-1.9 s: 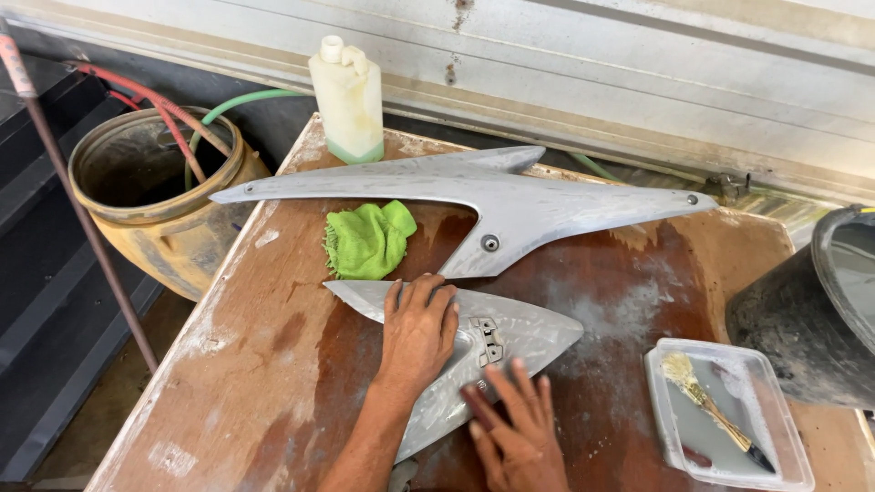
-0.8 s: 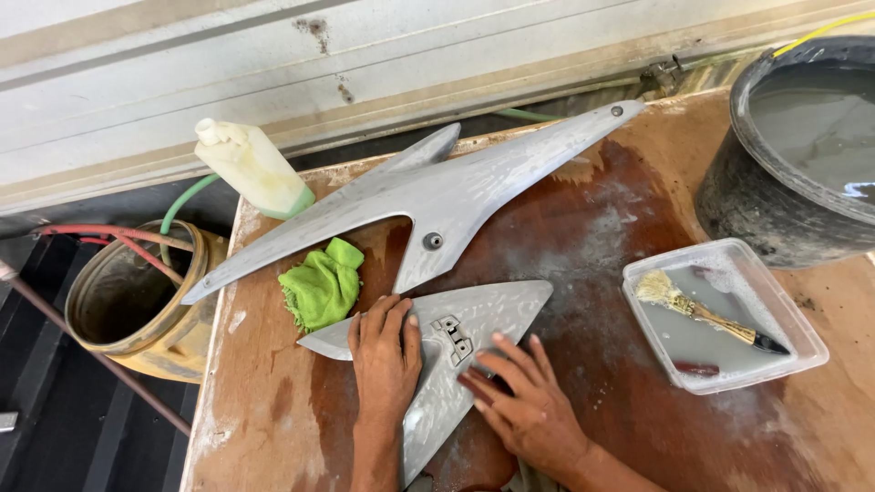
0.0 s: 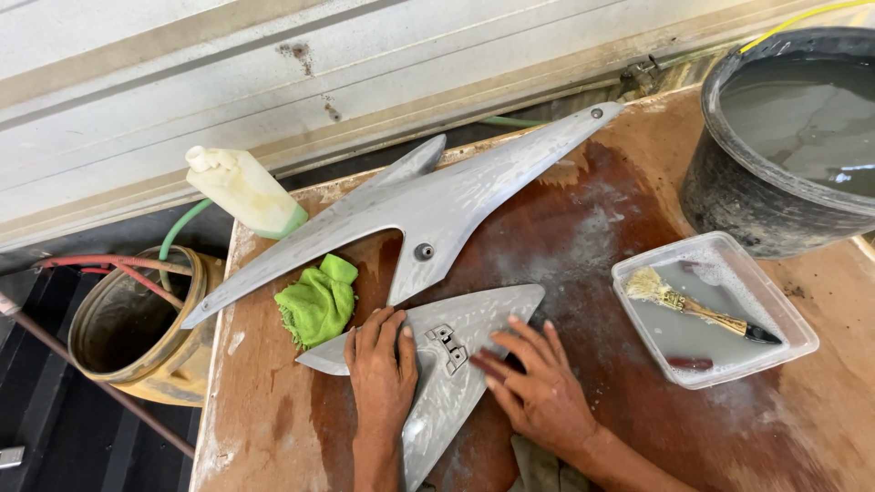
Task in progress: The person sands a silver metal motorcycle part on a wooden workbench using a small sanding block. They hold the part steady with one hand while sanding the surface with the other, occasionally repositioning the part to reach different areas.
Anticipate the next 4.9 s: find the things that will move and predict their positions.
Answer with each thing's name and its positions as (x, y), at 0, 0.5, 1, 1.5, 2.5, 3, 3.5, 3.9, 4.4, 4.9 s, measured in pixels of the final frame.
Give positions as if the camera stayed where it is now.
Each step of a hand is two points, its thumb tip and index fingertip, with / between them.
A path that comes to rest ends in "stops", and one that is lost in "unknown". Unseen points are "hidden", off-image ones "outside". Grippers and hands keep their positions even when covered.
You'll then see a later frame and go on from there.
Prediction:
small dark red sanding block: (491, 365) (490, 352) (492, 341) (520, 312) (524, 327) (545, 303) (547, 295) (553, 297) (545, 294) (531, 290)
left hand: (408, 332)/(403, 317) (459, 359)/(442, 322) stops
right hand: (491, 381)/(481, 363) (489, 373)/(483, 346) (494, 363)/(489, 347) (517, 335)/(518, 322) (524, 348)/(520, 336) (540, 322)/(546, 321) (544, 314)/(545, 316) (547, 313)/(553, 333) (542, 311)/(547, 326) (528, 308)/(529, 309)

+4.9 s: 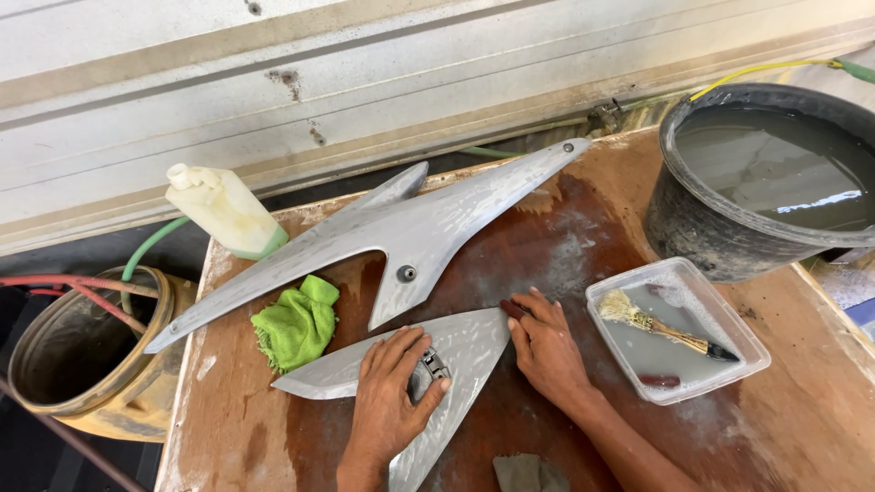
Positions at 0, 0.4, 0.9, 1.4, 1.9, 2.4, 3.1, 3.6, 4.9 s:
small dark red sanding block: (515, 310) (505, 309) (509, 307) (487, 316) (509, 319) (495, 330) (483, 337) (488, 335) (477, 350)
right hand: (513, 328)/(513, 329) (509, 327)/(504, 321) (507, 321)/(510, 326) (488, 334)/(499, 355) (508, 338)/(506, 332) (498, 349)/(490, 347) (486, 356)/(479, 352) (488, 356)/(484, 354) (481, 366)/(472, 362)

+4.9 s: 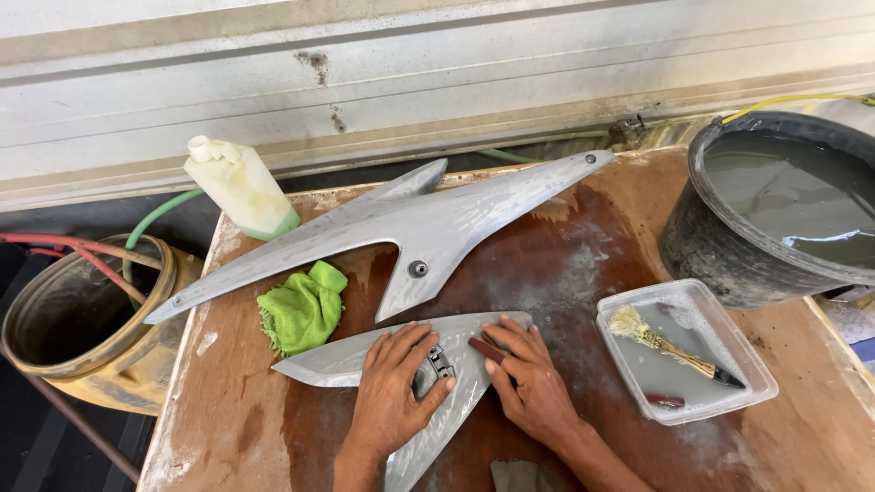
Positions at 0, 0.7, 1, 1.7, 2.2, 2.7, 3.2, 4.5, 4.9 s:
small dark red sanding block: (487, 350) (482, 340) (482, 344) (462, 351) (448, 348) (449, 348) (450, 348) (468, 338) (468, 334)
left hand: (455, 379)/(435, 340) (455, 381)/(435, 341) (456, 381)/(436, 342) (454, 384)/(431, 334) (453, 385)/(424, 330) (453, 389)/(419, 324) (453, 386)/(418, 326) (454, 386)/(424, 332) (455, 387)/(434, 343)
right hand: (490, 367)/(481, 362) (485, 357)/(476, 346) (487, 361)/(476, 348) (467, 369)/(456, 354) (451, 365)/(446, 357) (454, 367)/(448, 360) (456, 366)/(448, 356) (473, 358)/(461, 338) (472, 354)/(463, 338)

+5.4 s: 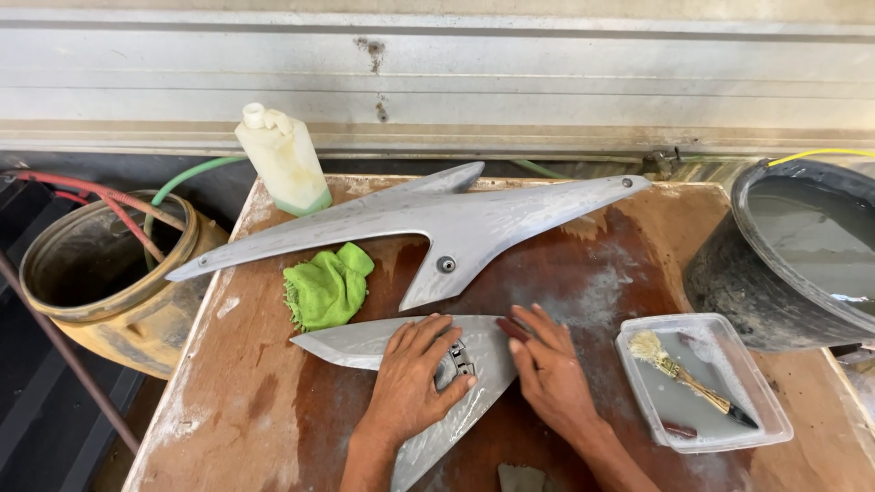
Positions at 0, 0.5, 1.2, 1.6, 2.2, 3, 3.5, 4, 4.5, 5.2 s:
small dark red sanding block: (513, 329) (510, 337) (518, 339) (499, 359) (514, 371) (537, 361) (552, 349) (547, 352) (552, 338) (556, 333)
right hand: (514, 351)/(507, 356) (510, 357)/(502, 349) (517, 360)/(512, 362) (498, 381)/(492, 363) (513, 394)/(503, 361) (534, 382)/(530, 362) (546, 367)/(545, 363) (546, 368)/(539, 359) (548, 355)/(548, 370) (553, 353)/(552, 368)

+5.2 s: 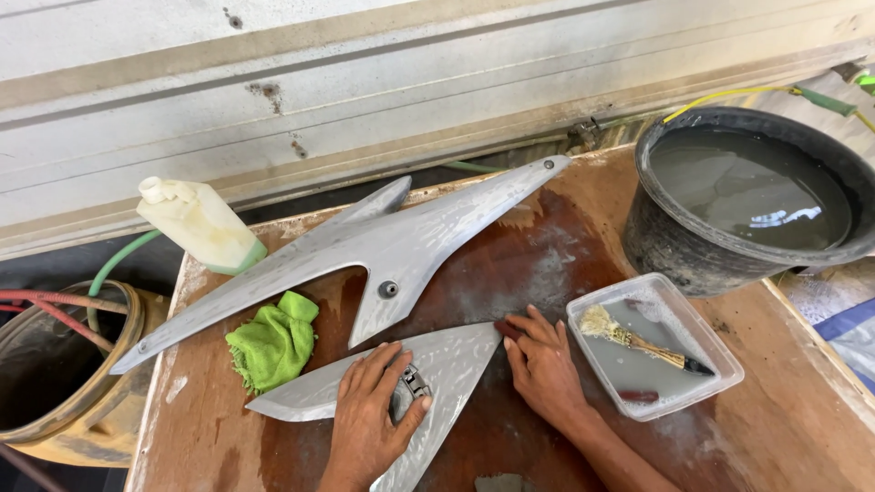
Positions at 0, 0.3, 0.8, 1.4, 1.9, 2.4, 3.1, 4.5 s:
small dark red sanding block: (509, 329) (509, 331) (510, 332) (508, 330) (505, 327) (527, 321) (509, 336) (505, 328)
right hand: (509, 350)/(512, 365) (510, 348)/(510, 359) (511, 350)/(507, 352) (509, 347)/(516, 368) (504, 345)/(510, 364) (528, 337)/(522, 328) (510, 356)/(505, 356) (506, 347)/(504, 345)

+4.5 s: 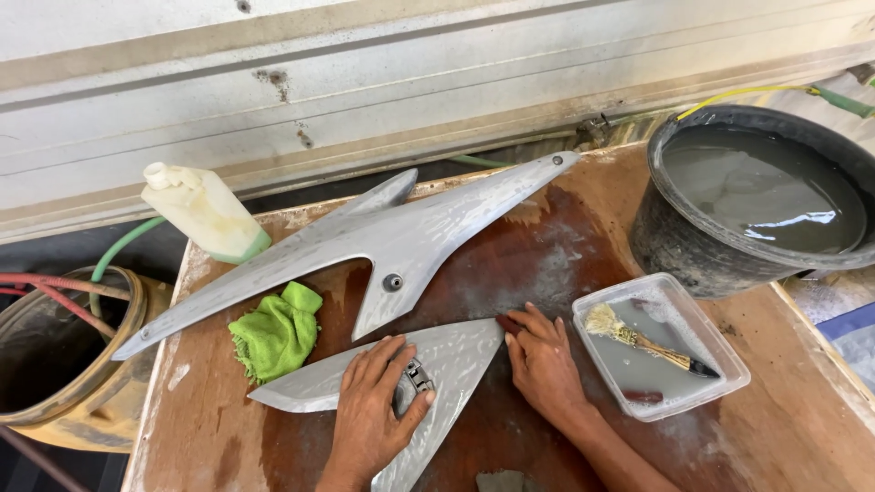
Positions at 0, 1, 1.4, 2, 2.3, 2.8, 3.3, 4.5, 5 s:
small dark red sanding block: (510, 324) (493, 319) (502, 322) (511, 334) (510, 334) (511, 337) (512, 331) (502, 342) (500, 343)
right hand: (511, 344)/(509, 341) (496, 338)/(494, 344) (506, 340)/(499, 333) (511, 352)/(510, 345) (508, 353)/(513, 367) (507, 356)/(511, 371) (512, 350)/(510, 347) (504, 362)/(500, 366) (500, 366)/(498, 373)

